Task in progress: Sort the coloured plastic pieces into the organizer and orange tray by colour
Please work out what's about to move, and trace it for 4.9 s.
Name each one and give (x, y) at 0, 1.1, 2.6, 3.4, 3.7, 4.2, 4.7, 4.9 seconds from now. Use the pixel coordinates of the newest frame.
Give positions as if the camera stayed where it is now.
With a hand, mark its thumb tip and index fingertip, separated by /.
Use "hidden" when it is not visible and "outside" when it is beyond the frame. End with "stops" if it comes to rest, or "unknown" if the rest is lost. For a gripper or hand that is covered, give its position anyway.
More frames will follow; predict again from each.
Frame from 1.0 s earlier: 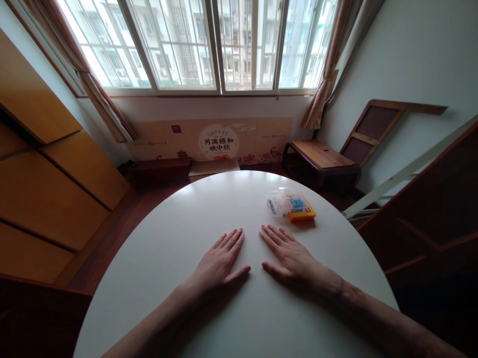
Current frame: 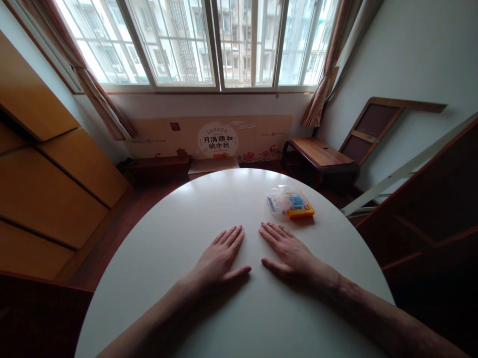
small clear plastic box: (282, 195) (282, 195) (176, 241) (175, 239) (173, 228) (188, 217) (202, 217) (199, 216)
left hand: (249, 271)/(248, 233) (264, 220)/(260, 203) (176, 252)/(177, 237) (166, 251)/(179, 236) (170, 239)/(175, 219) (201, 219)/(199, 208) (202, 225)/(199, 212) (198, 226)/(193, 206)
right hand: (263, 261)/(258, 230) (287, 202)/(284, 191) (196, 232)/(191, 230) (194, 228)/(188, 229) (191, 215)/(193, 214) (211, 211)/(212, 192) (279, 215)/(274, 183) (279, 215)/(271, 187)

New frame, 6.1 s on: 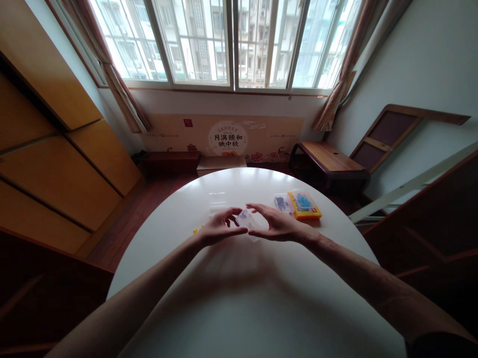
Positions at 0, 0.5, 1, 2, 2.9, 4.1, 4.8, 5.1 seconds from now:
clear hinged plastic box: (250, 220) (240, 219) (235, 223) (231, 230) (244, 210) (236, 205) stops
clear hinged plastic box: (302, 200) (302, 200) (302, 200) (302, 200) (302, 200) (300, 200) (268, 217) (233, 230)
cream plastic pieces: (250, 224) (245, 227) (240, 230) (229, 239) (223, 242) stops
blue plastic pieces: (303, 201) (303, 201) (303, 201) (303, 201) (303, 201) hidden (272, 219) (236, 232)
left hand: (247, 231)/(245, 213) (245, 230)/(246, 219) (235, 236)/(236, 217) (217, 237)/(237, 219) (229, 216)/(235, 209) (237, 230)/(237, 211) (240, 235)/(240, 223) (228, 235)/(227, 221)
right hand: (250, 235)/(244, 206) (249, 228)/(240, 215) (246, 227)/(240, 221) (248, 223)/(236, 218) (246, 191)/(243, 191) (288, 195)/(299, 181) (269, 224)/(269, 212) (236, 241)/(234, 226)

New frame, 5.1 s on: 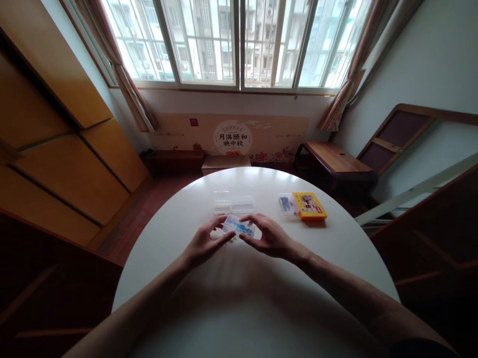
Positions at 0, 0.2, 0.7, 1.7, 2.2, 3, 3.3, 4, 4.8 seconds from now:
clear hinged plastic box: (239, 227) (228, 225) (216, 225) (222, 219) (230, 219) (266, 208) (265, 203) stops
blue plastic pieces: (243, 229) (230, 228) (214, 229) (212, 236) (224, 231) stops
left hand: (234, 232)/(232, 218) (225, 231)/(221, 218) (217, 229)/(215, 219) (210, 236)/(222, 212) (214, 239)/(231, 218) (241, 230)/(241, 209) (238, 240)/(243, 221) (230, 236)/(238, 235) (249, 240)/(255, 235)
right hand: (242, 237)/(240, 223) (230, 235)/(229, 222) (223, 226)/(218, 226) (237, 220)/(229, 217) (241, 219)/(232, 216) (272, 195)/(268, 193) (277, 187)/(274, 186) (268, 190)/(265, 185) (305, 209)/(314, 195)

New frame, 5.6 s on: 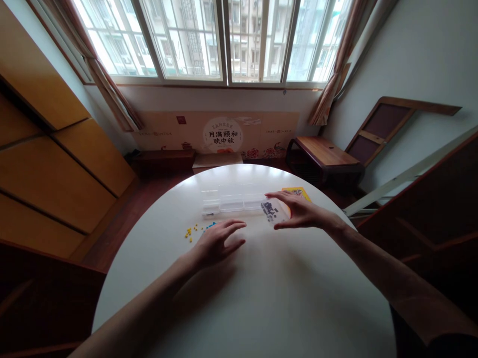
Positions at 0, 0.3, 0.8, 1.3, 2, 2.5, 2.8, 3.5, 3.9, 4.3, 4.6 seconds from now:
clear hinged plastic box: (275, 211) (248, 229) (233, 224) (215, 224) (209, 222) (213, 226) (214, 227) (242, 222) (274, 202) stops
dark brown plastic pieces: (270, 211) (243, 229) (223, 223) (210, 225) (200, 232) (206, 240) (209, 234) stops
left hand: (242, 241)/(247, 228) (241, 232)/(245, 225) (227, 228)/(224, 212) (214, 228)/(210, 210) (199, 235)/(201, 208) (201, 244)/(212, 218) (203, 244)/(216, 219) (232, 243)/(230, 217) (254, 256)/(258, 238) (255, 273)/(254, 273) (247, 262)/(247, 264)
right hand: (275, 229)/(265, 196) (253, 253)/(238, 213) (230, 245)/(221, 210) (215, 232)/(210, 220) (220, 230)/(209, 223) (231, 223)/(219, 219) (233, 220)/(221, 217) (251, 208)/(250, 204) (279, 187)/(278, 187) (281, 184)/(278, 184) (280, 181)/(276, 182)

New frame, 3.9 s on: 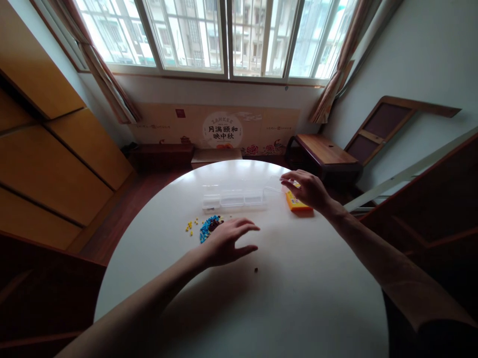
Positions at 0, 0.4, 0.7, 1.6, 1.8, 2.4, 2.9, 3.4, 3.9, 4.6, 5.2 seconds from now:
orange hinged plastic case: (299, 201) (299, 201) (299, 201) (299, 201) (299, 201) (299, 201) (299, 201) (300, 194) (313, 200) (232, 219) (209, 229)
left hand: (257, 249)/(261, 232) (257, 265)/(256, 265) (250, 255)/(249, 257) (243, 250)/(243, 252) (241, 249)/(242, 252) (241, 248)/(242, 251) (241, 248)/(242, 251) (240, 248)/(240, 251) (245, 248)/(243, 244) (229, 236)/(225, 203) (210, 239)/(207, 204)
right hand: (282, 182)/(281, 182) (284, 179)/(281, 180) (283, 176)/(278, 178) (278, 179)/(274, 181) (276, 182)/(274, 179) (279, 180)/(278, 182) (275, 180)/(273, 180) (290, 195)/(305, 184) (310, 211)/(313, 194) (241, 238)/(230, 213) (230, 231)/(211, 215)

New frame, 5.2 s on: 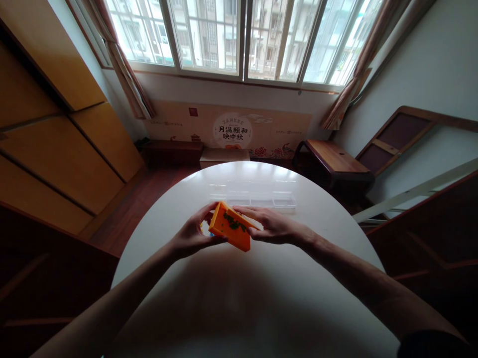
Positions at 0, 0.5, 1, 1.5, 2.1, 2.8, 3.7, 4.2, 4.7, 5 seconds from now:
orange hinged plastic case: (232, 227) (236, 220) (250, 224) (258, 223) (256, 218) (262, 220) (267, 222) (279, 210) (319, 211) (330, 204)
green plastic pieces: (235, 224) (234, 226) (250, 242) (258, 249) (263, 248) stops
left hand: (228, 238)/(225, 202) (224, 243)/(228, 197) (231, 247)/(255, 207) (238, 243)/(270, 207) (233, 238)/(262, 205) (240, 241)/(273, 206) (242, 240)/(278, 212) (259, 242)/(260, 196) (278, 252)/(279, 214) (254, 246)/(260, 224)
right hand: (248, 231)/(230, 213) (260, 222)/(251, 218) (268, 220)/(261, 219) (272, 218)/(265, 215) (273, 215)/(264, 213) (275, 214)/(269, 214) (277, 214)/(271, 211) (295, 207)/(292, 203) (333, 207)/(331, 206) (339, 197)/(338, 197)

